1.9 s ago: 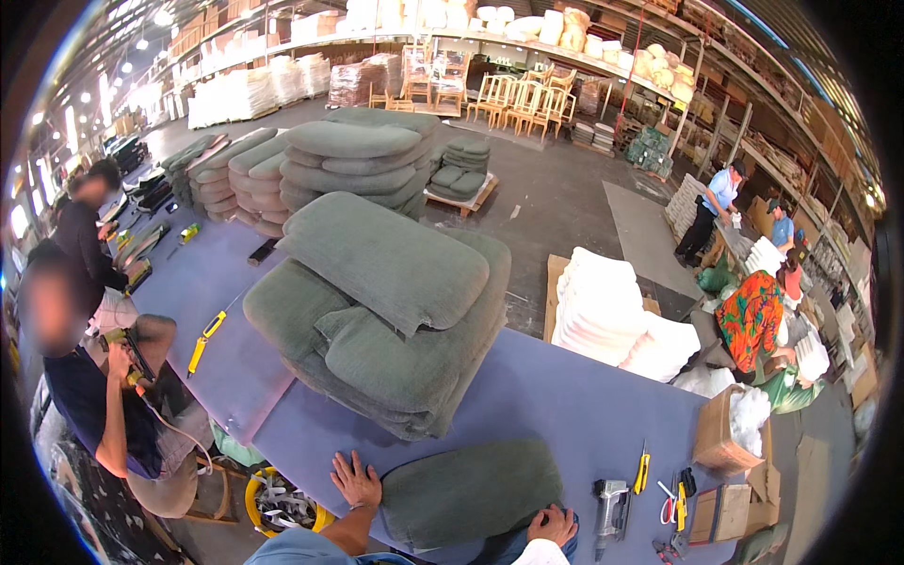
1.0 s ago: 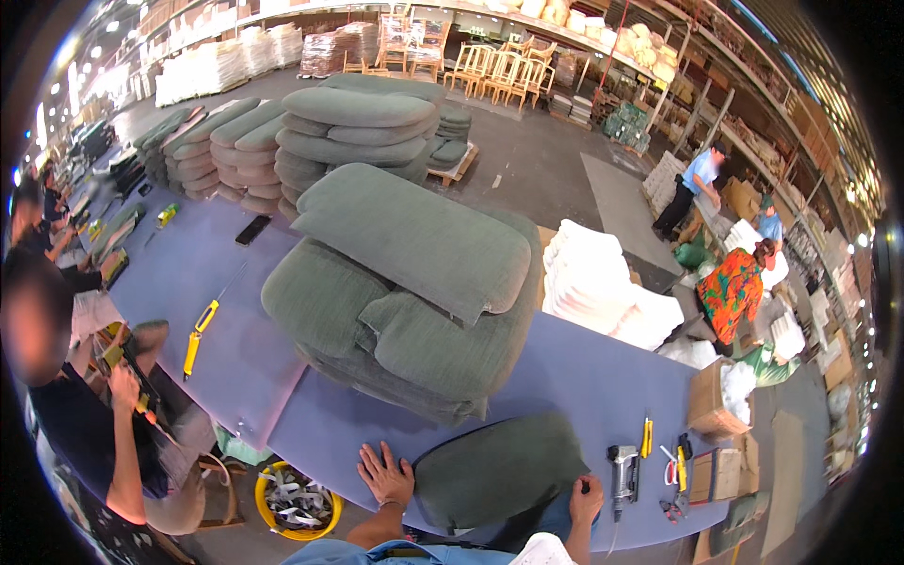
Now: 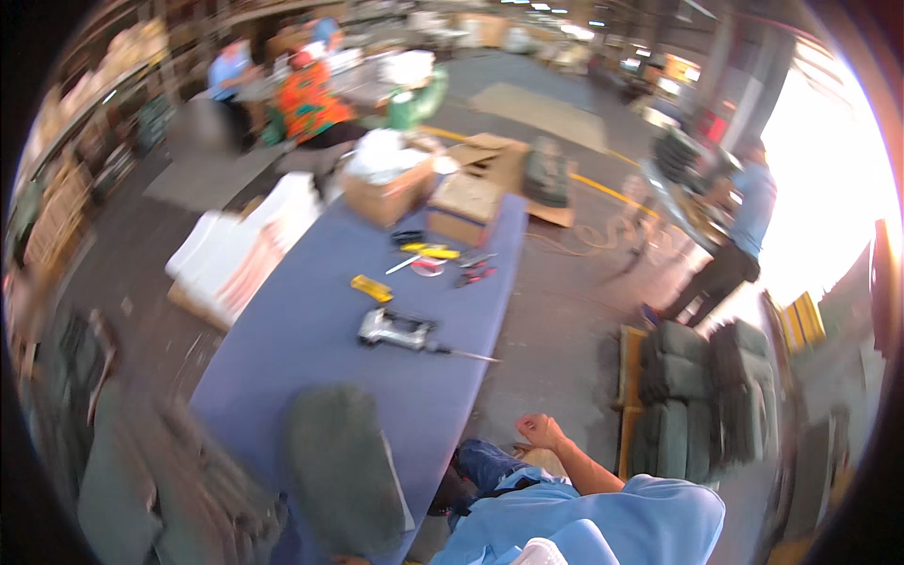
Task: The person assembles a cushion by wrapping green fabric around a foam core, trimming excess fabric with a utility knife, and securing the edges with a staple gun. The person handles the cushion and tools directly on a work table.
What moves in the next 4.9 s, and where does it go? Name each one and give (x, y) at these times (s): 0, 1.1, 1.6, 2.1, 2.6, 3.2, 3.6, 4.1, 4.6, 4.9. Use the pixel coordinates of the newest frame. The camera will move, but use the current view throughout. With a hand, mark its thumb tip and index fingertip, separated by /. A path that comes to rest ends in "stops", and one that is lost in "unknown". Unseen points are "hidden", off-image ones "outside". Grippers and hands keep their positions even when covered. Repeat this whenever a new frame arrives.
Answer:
left hand: (328, 542)/(309, 547) (449, 532)/(453, 532) (521, 525)/(512, 531) (515, 526)/(502, 529) (520, 534)/(505, 538) (539, 538)/(524, 545) (543, 552)/(528, 557) (459, 556)/(450, 558) (474, 530)/(465, 534) (475, 530)/(468, 534)
right hand: (519, 428)/(518, 426) (372, 366)/(373, 371) (413, 437)/(413, 442) (450, 506)/(451, 502) (448, 509)/(454, 502) (482, 500)/(480, 496) (484, 514)/(481, 507) (476, 520)/(472, 510) (481, 506)/(480, 503) (476, 507)/(477, 505)

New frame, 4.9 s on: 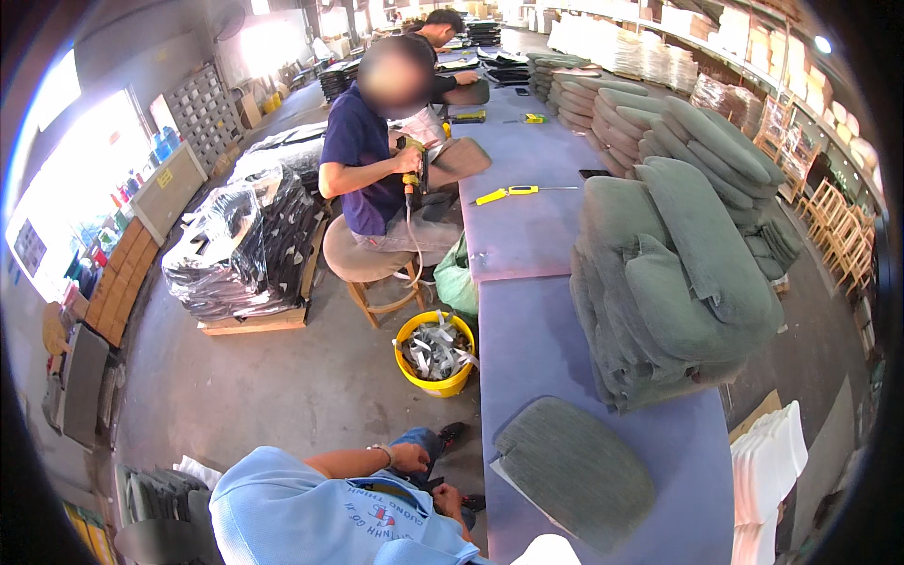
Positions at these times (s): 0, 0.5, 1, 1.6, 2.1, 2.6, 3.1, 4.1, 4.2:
left hand: (425, 472)/(427, 463) (413, 479)/(415, 469) (382, 484)/(392, 474) unknown
right hand: (431, 490)/(432, 491) (408, 500)/(411, 504) (485, 519)/(475, 517) (448, 494)/(452, 493) (471, 498)/(471, 497) (502, 497)/(498, 497) (490, 487)/(486, 492) (482, 476)/(479, 485) (483, 477)/(481, 483)

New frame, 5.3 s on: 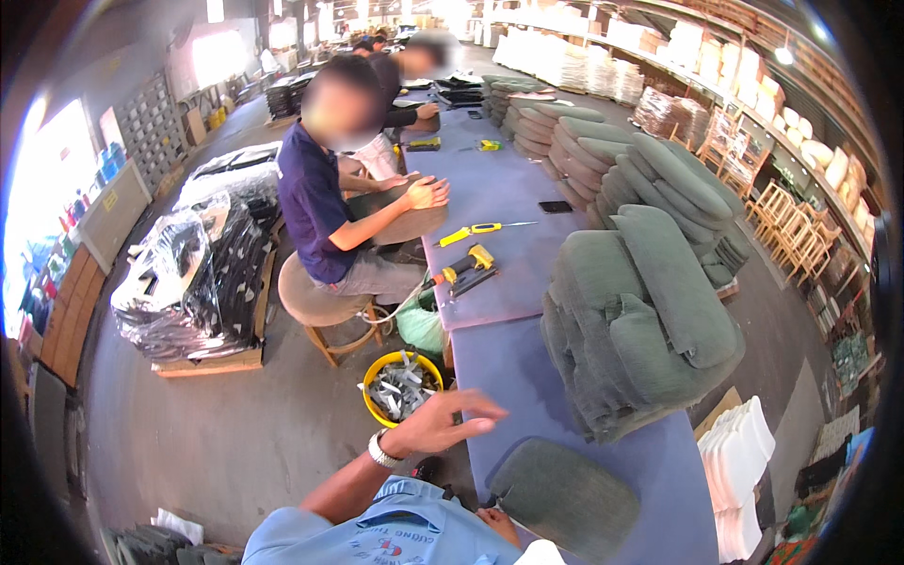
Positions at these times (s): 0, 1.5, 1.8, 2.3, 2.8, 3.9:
green fabric-covered foam cushion: (565, 500) (575, 504) (591, 509) (590, 510) (589, 514) (568, 522)
left hand: (483, 438)/(493, 425) (543, 459)/(528, 450) (546, 467)/(543, 474) (522, 491)/(513, 491) (513, 534)/(538, 497) (474, 519)/(517, 500)
right hand: (478, 512)/(476, 516) (564, 547)/(534, 544) (575, 538)/(557, 534) (558, 519)/(548, 532) (549, 529)/(538, 543) (642, 536)/(631, 550)

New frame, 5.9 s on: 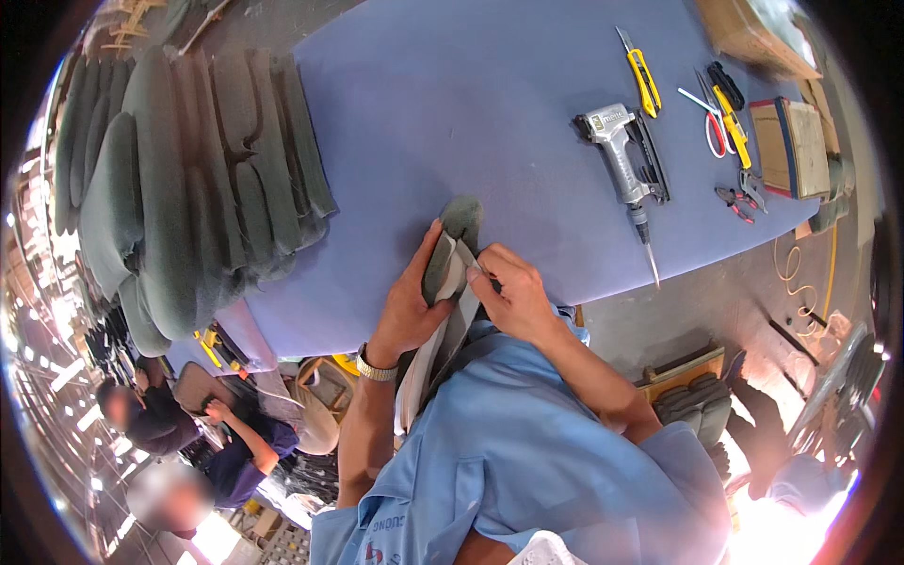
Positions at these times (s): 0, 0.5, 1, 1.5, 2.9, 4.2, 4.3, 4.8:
green fabric-covered foam cushion: (441, 304) (427, 309) (384, 270) (442, 192) (517, 209) (515, 204) (513, 197) (505, 205)
yellow utility knife: (643, 79) (643, 79) (643, 79) (643, 79) (631, 281) (603, 267) (595, 263) (662, 213)
left hand: (446, 296)/(432, 223) (426, 290)/(408, 223) (387, 394)/(282, 440) (470, 320)/(431, 304) (525, 322)/(522, 310) (527, 311)/(513, 303) (521, 309)/(509, 301) (514, 313)/(502, 311)
right hand: (465, 276)/(485, 276) (449, 258)/(458, 260) (293, 399)/(296, 366) (530, 100)/(524, 94) (606, 272)/(604, 250) (608, 224)/(585, 236) (608, 222)/(577, 226) (678, 191)/(651, 183)

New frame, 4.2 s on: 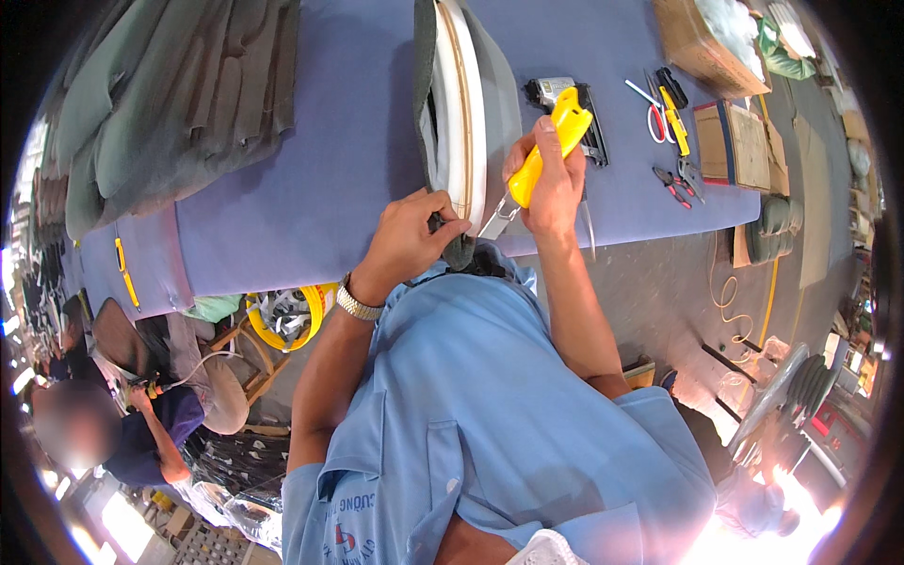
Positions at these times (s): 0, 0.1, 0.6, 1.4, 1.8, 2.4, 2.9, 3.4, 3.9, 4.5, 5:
yellow utility knife: (544, 153) (535, 150) (599, 155) (568, 144) (571, 142) (585, 143) (521, 166) (520, 164) (523, 163) (520, 161) (521, 155)
right hand: (548, 118)/(527, 137) (549, 116)/(520, 129) (615, 140)/(591, 130) (582, 123)/(558, 128) (590, 120)/(562, 128) (586, 115)/(575, 110) (512, 132)/(501, 168) (503, 138)/(501, 172) (502, 141)/(498, 169) (505, 132)/(503, 171) (503, 128)/(496, 154)

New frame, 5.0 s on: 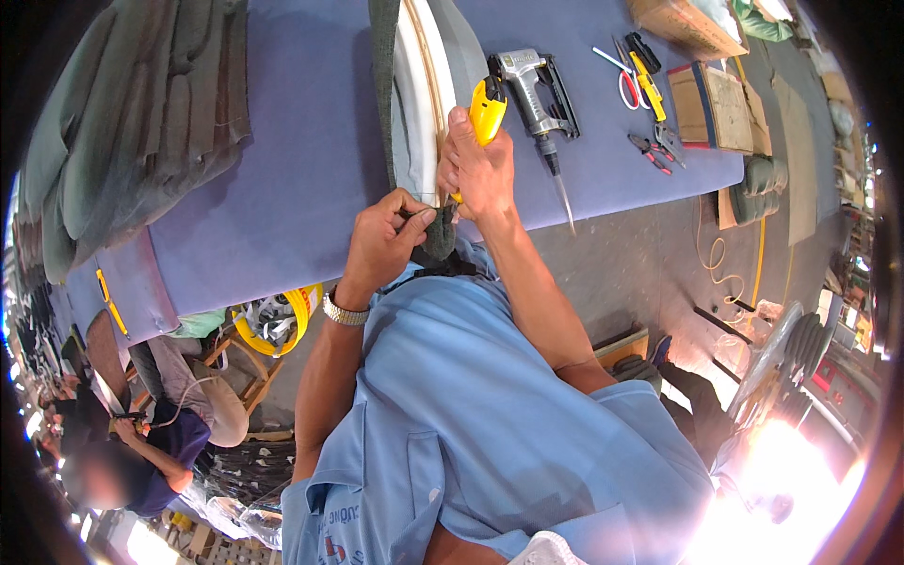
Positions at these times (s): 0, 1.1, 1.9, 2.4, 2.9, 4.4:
green fabric-covered foam cushion: (427, 102) (424, 99) (412, 97) (401, 102) (380, 115) (411, 119)
yellow utility knife: (480, 134) (475, 131) (475, 135) (461, 136) (435, 136) (465, 150)
left hand: (429, 212)/(424, 217) (436, 221)/(430, 210) (418, 225)/(423, 207) (415, 220)/(409, 209) (397, 230)/(389, 225) (426, 234)/(424, 222)
right hand: (457, 109)/(452, 137) (449, 111)/(451, 142) (447, 116)/(445, 143) (429, 121)/(428, 148) (402, 126)/(403, 145) (430, 135)/(429, 154)

